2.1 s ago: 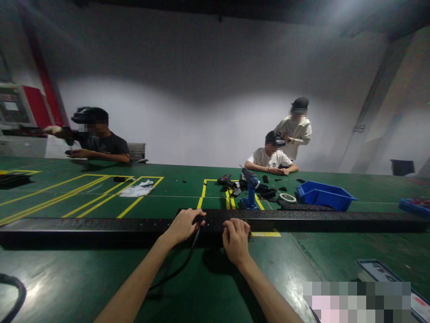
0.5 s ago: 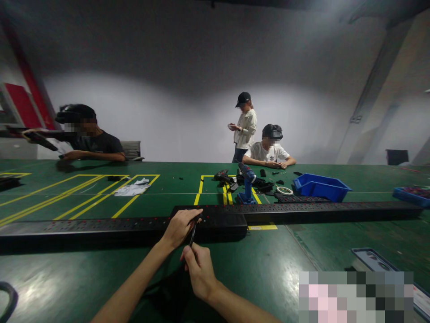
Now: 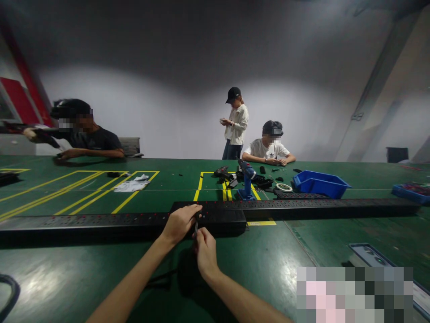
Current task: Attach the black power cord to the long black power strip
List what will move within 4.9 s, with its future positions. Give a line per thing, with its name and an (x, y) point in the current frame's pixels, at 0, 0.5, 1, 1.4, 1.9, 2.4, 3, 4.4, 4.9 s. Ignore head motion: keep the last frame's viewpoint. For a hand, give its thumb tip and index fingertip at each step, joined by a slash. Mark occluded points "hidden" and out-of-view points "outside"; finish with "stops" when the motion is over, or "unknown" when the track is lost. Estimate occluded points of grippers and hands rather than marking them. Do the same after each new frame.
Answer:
black power cord: (196, 236) (192, 239) (184, 249) (182, 251) (190, 249) (192, 251) (202, 251) (206, 263) (207, 268)
left hand: (198, 215)/(203, 206) (198, 213)/(200, 205) (196, 215)/(198, 207) (194, 215)/(200, 207) (205, 200)/(206, 204) (211, 197)/(210, 198) (209, 199)/(208, 201) (206, 199)/(206, 202) unknown
right hand: (198, 230)/(194, 237) (195, 233)/(192, 238) (182, 268)/(169, 264) (170, 272)/(166, 272) (182, 270)/(178, 268) (187, 275)/(188, 270) (206, 272)/(199, 271) (204, 247)/(205, 269) (194, 196)/(195, 197)

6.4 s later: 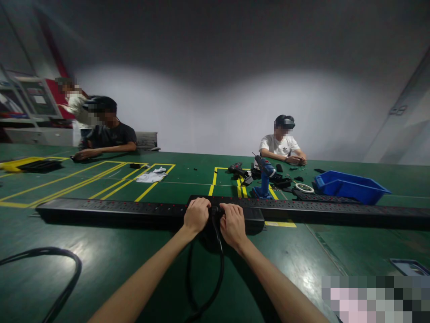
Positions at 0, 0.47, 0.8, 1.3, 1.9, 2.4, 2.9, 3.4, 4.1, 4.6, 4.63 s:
left hand: (207, 206)/(210, 209) (207, 207)/(211, 208) (206, 207)/(210, 208) (207, 208)/(212, 207) (209, 212)/(212, 208) (213, 222)/(213, 207) (213, 221)/(213, 208) (216, 226)/(213, 208) stops
right hand: (225, 217)/(220, 206) (215, 219)/(213, 206) (216, 216)/(211, 208) (216, 216)/(212, 206) (216, 218)/(212, 206) (216, 217)/(212, 207) (215, 218)/(213, 207) (216, 215)/(214, 209) (216, 207)/(213, 207) (213, 211)/(214, 209) (213, 211)/(214, 208)

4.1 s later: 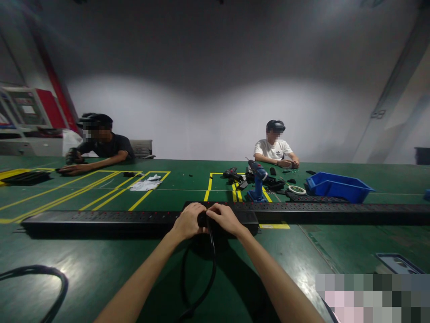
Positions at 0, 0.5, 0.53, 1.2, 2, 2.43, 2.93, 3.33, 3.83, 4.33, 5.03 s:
left hand: (210, 231)/(209, 213) (210, 231)/(208, 212) (210, 231)/(208, 212) (210, 232)/(208, 213) (209, 231)/(209, 211) (209, 231)/(207, 212) (210, 229)/(208, 212) (205, 225)/(208, 203) (204, 213)/(205, 196) (205, 210)/(209, 198) (204, 212)/(210, 201)
right hand: (211, 212)/(208, 212) (208, 216)/(208, 214) (208, 216)/(208, 214) (210, 222)/(209, 213) (210, 215)/(206, 212) (207, 216)/(210, 211) (208, 226)/(208, 212) stops

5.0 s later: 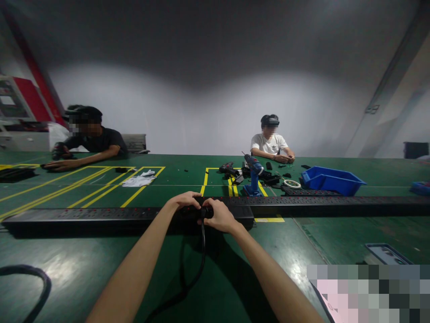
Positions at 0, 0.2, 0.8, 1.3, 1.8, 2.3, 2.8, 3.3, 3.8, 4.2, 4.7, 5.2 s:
left hand: (199, 207)/(205, 195) (199, 207)/(205, 196) (198, 207)/(206, 196) (199, 207)/(205, 197) (200, 207)/(203, 198) (198, 212)/(203, 208) (204, 224)/(202, 209) (201, 218)/(201, 209) stops
right hand: (202, 221)/(204, 207) (201, 220)/(202, 208) (206, 215)/(201, 207) (202, 211)/(201, 208) (202, 210)/(202, 207) (205, 211)/(202, 206) (205, 221)/(204, 207) (206, 220)/(204, 207) (203, 218)/(204, 208) (207, 212)/(204, 208) (201, 212)/(204, 209) (205, 222)/(204, 208)

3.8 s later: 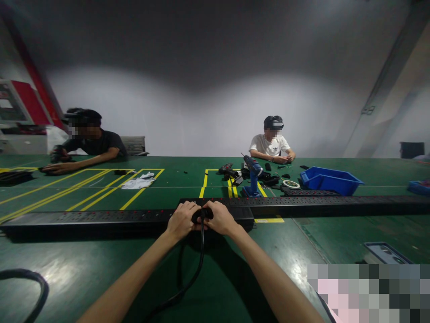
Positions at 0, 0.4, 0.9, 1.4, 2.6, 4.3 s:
left hand: (202, 221)/(202, 210) (204, 224)/(202, 210) (203, 223)/(201, 210) (203, 221)/(202, 211) (206, 225)/(202, 210) (194, 218)/(202, 208)
right hand: (203, 219)/(204, 209) (207, 213)/(204, 210) (201, 214)/(204, 210) (205, 223)/(204, 209) (204, 215)/(203, 210) (198, 210)/(199, 224)

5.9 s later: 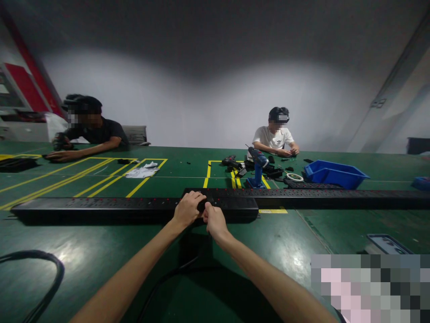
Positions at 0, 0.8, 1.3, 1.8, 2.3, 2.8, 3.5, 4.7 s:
black power cord: (204, 246) (206, 243) (198, 233) (201, 248) (208, 248) (209, 242) stops
long black power strip: (136, 210) (136, 210) (136, 210) (136, 210) (136, 210) (135, 210) (138, 209) (127, 210)
left hand: (198, 207)/(207, 199) (204, 209)/(207, 198) (208, 212)/(207, 200) (206, 207)/(206, 202) (210, 212)/(207, 201) (209, 203)/(207, 196) (207, 197)/(198, 186) (197, 197)/(193, 190)
right hand: (208, 202)/(205, 216) (208, 203)/(207, 220) (218, 179)/(216, 196) (195, 222)/(200, 235) (202, 226)/(203, 231) (246, 199)/(242, 203) (252, 201)/(252, 201) (237, 206)/(240, 204)

